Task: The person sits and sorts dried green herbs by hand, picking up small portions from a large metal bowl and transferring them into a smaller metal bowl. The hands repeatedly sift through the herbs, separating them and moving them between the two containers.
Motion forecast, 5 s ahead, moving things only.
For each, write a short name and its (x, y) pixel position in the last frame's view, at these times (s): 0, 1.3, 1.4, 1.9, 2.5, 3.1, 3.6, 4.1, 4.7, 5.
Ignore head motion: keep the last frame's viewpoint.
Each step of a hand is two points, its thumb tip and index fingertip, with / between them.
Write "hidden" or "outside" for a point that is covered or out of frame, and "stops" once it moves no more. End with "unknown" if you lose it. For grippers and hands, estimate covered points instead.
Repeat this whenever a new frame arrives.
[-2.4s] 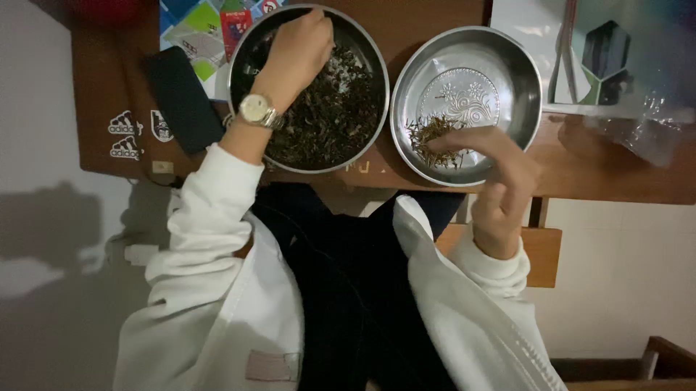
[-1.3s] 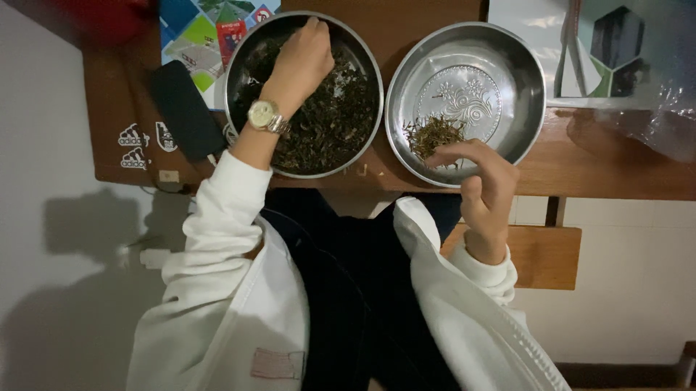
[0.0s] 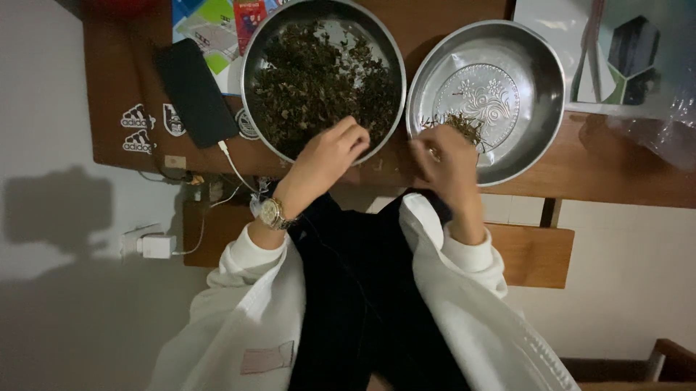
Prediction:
left hand: (366, 144)/(363, 145) (342, 125)/(340, 122) (341, 125)/(339, 122) (338, 119)/(339, 117) (349, 125)/(349, 128) (345, 127)/(344, 127) (344, 124)/(342, 127) (349, 127)/(350, 127) stops
right hand: (412, 140)/(415, 138) (457, 132)/(462, 125) (454, 132)/(459, 126) (444, 135)/(449, 128) (390, 142)/(391, 135) (354, 128)/(356, 124) (354, 131)/(355, 126) stops

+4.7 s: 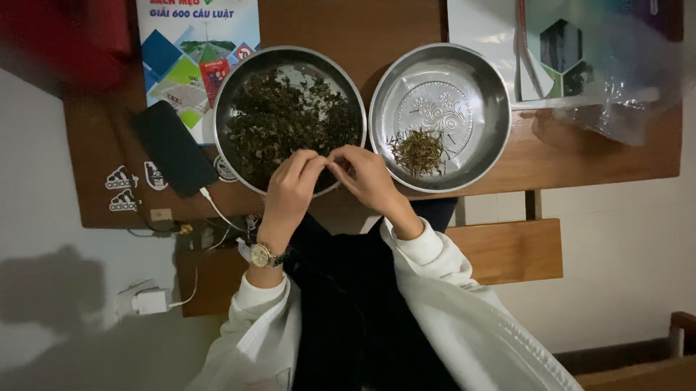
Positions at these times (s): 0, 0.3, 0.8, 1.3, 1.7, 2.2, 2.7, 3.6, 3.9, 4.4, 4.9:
small dried herb sprig: (327, 162) (328, 164) (326, 162) (325, 163) (324, 163) (322, 163) (313, 162) hidden hidden hidden hidden
left hand: (321, 163)/(325, 163) (323, 164)/(324, 165) (321, 163)/(322, 161) (319, 162)/(321, 166) (318, 162)/(320, 166) (317, 163)/(318, 166) (310, 163)/(309, 166) (302, 95)/(303, 87) (281, 96)/(291, 94) (284, 109)/(303, 98) (298, 103)/(304, 102)
right hand: (331, 163)/(328, 160) (331, 165)/(329, 161) (330, 162)/(329, 158) (331, 164)/(330, 161) (331, 163)/(330, 162) (327, 162)/(327, 158) (334, 162)/(332, 155) (370, 156)/(369, 154) stops

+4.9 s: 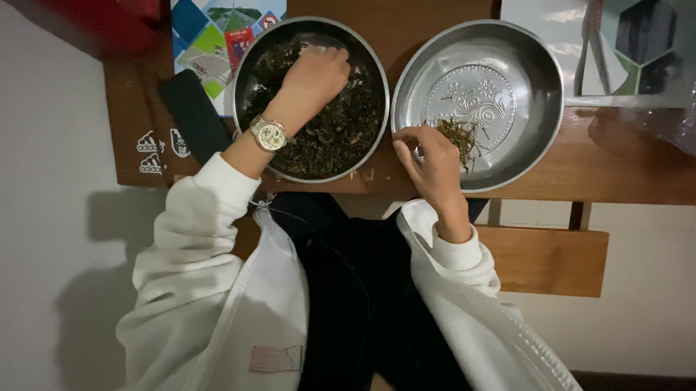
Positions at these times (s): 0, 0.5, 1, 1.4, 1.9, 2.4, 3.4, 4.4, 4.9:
small dried herb sprig: hidden hidden (361, 147) (349, 162) (361, 163) (360, 164) hidden hidden hidden
left hand: (330, 75)/(337, 74) (323, 86)/(338, 67) (354, 147)/(359, 147) (344, 161)/(347, 163) (352, 164)/(360, 162) (350, 163)/(352, 161) (322, 154)/(318, 154) (323, 151)/(319, 149) (330, 130)/(327, 121)
right hand: (399, 140)/(398, 137) (395, 142)/(396, 137) (363, 151)/(366, 141) (350, 162)/(351, 158) (358, 166)/(361, 162) (371, 161)/(370, 158) (354, 105)/(360, 108) (350, 122)/(348, 118) (400, 129)/(395, 119)

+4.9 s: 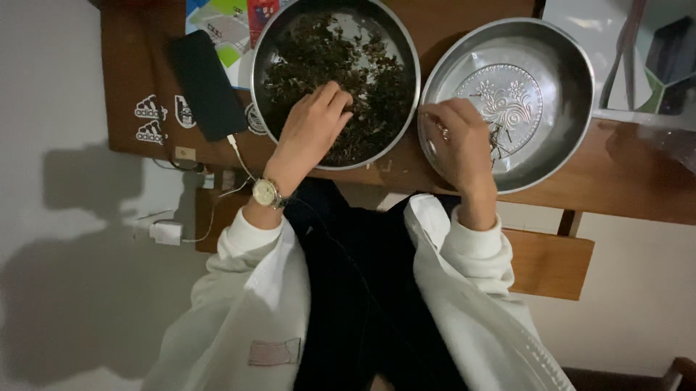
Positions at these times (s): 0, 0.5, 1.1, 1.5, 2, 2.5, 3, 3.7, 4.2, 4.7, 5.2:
small dried herb sprig: hidden hidden hidden hidden hidden (378, 68) (383, 124) (390, 164) hidden hidden hidden
left hand: (350, 113)/(349, 104) (355, 115)/(358, 100) (329, 111)/(359, 89) (342, 98)/(362, 88) (352, 88)/(366, 85) (333, 95)/(373, 81) (373, 132)/(376, 136) (383, 164)/(374, 169) (329, 145)/(311, 131) (326, 148)/(308, 113) (333, 139)/(319, 106)
right hand: (425, 120)/(422, 109) (466, 147)/(476, 147) (467, 150)/(480, 145) (471, 148)/(484, 145) (474, 150)/(484, 148) (469, 152)/(480, 148) (424, 157)/(435, 147) (398, 166)/(404, 162) (496, 135)/(504, 138) (395, 150)/(403, 136) (349, 157)/(346, 147)

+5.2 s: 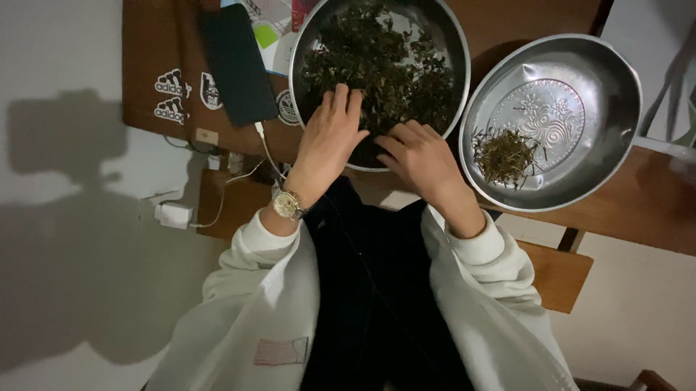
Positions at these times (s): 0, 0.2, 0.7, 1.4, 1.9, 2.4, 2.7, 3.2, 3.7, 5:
left hand: (365, 130)/(357, 94) (367, 126)/(356, 94) (350, 131)/(342, 111) (316, 124)/(314, 123) (312, 126)/(311, 123) (315, 127)/(313, 126) (315, 128)/(313, 128) (321, 128)/(319, 125) (324, 131)/(322, 129) (337, 117)/(334, 126)
right hand: (380, 151)/(379, 141) (383, 142)/(381, 131) (389, 126)/(387, 111) (364, 129)/(361, 129) (371, 134)/(369, 132) (367, 134)/(362, 132) (375, 135)/(376, 135) (373, 137)/(371, 136) (369, 131)/(375, 139) (388, 137)/(386, 135)

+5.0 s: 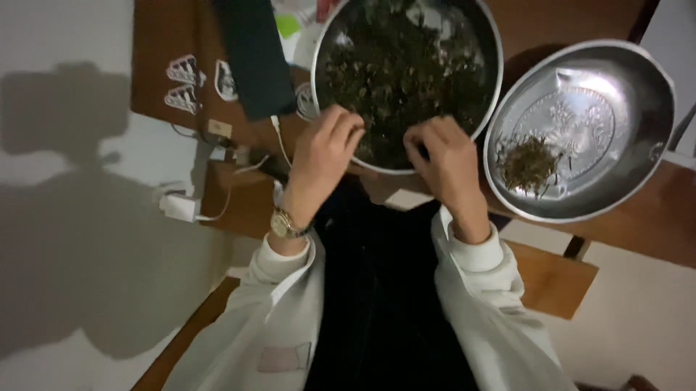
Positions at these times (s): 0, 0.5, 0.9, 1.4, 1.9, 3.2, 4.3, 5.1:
left hand: (359, 116)/(355, 124) (355, 119)/(351, 118) (354, 118)/(350, 117) (351, 119)/(348, 117) (353, 119)/(349, 119) (400, 114)/(404, 113) (336, 99)/(332, 83) (344, 100)/(343, 89)
right hand: (409, 139)/(408, 137) (388, 129)/(388, 130) (379, 117)/(376, 108) (381, 114)/(374, 109) (375, 118)/(371, 107) (407, 120)/(410, 109) (485, 130)/(474, 137) (481, 143)/(465, 139)

